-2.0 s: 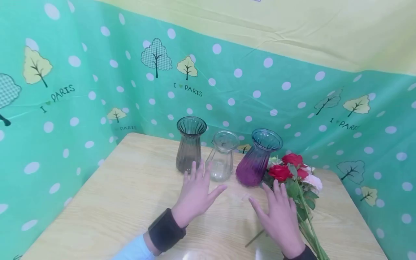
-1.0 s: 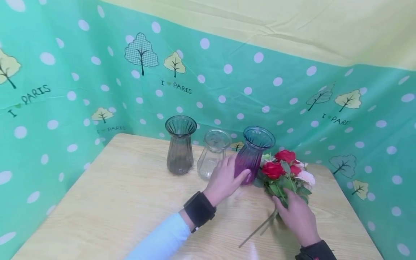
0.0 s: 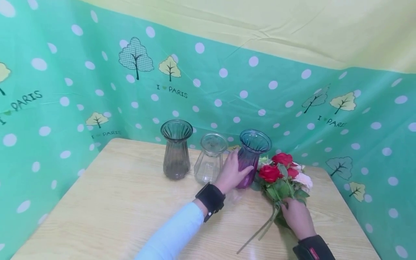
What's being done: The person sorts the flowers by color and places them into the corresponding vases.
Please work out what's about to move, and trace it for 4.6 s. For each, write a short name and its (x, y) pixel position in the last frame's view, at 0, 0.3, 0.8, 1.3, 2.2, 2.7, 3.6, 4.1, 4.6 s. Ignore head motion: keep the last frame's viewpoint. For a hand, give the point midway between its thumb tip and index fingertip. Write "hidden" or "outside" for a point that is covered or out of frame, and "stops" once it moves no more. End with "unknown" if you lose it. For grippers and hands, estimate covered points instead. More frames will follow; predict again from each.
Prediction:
red rose: (270, 174) (269, 174) (282, 161) (315, 139) (400, 160) (401, 157) (378, 130) (361, 122) (337, 112)
right hand: (282, 206) (281, 204) (288, 193) (301, 169) (361, 148) (358, 139) (327, 128) (319, 124) (305, 121)

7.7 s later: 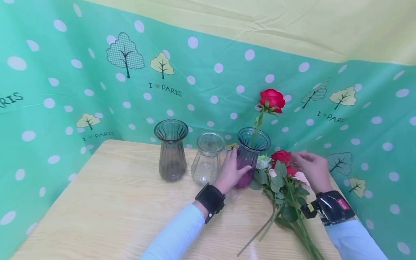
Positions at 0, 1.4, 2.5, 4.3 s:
red rose: (281, 158) (281, 158) (283, 157) (411, 155)
right hand: (294, 154) (291, 193) (289, 188) (348, 139)

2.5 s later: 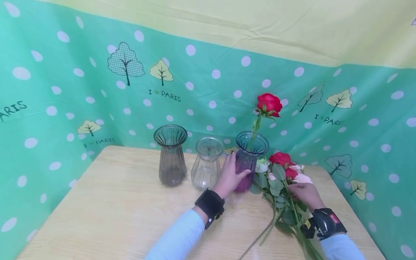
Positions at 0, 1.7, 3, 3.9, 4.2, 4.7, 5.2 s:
red rose: (280, 160) (400, 154) (339, 102) (309, 101) (297, 104) (291, 105) (286, 109)
right hand: (289, 190) (345, 141) (295, 123) (279, 125) (271, 128) (268, 128) (268, 129)

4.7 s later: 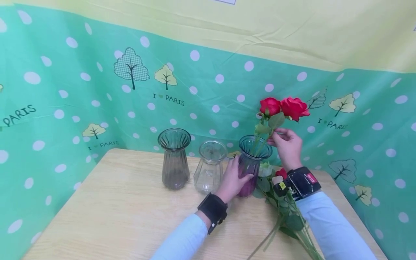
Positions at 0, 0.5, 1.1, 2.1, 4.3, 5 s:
right hand: (271, 131) (271, 132) (276, 136) (301, 186) unknown

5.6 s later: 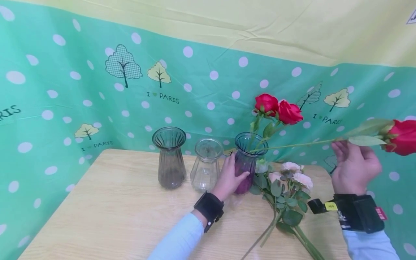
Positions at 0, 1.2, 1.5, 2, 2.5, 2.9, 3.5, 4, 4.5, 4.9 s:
red rose: (401, 137) (342, 120) (329, 114) (306, 119) (301, 124) (296, 127) (294, 131) stops
right hand: (351, 135) (299, 133) (291, 130) (274, 135) (272, 137) (272, 136) (270, 142) (280, 158) (290, 190) (283, 204)

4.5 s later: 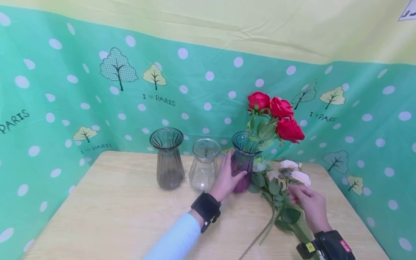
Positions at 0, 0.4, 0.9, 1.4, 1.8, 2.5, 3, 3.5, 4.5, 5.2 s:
left hand: (236, 161) (234, 166) (208, 172) (193, 165) (194, 164) (197, 164) stops
right hand: (288, 187) (282, 201) (277, 208) (276, 207) (274, 205) (275, 199) (271, 206) (264, 206) (262, 207) (288, 192)

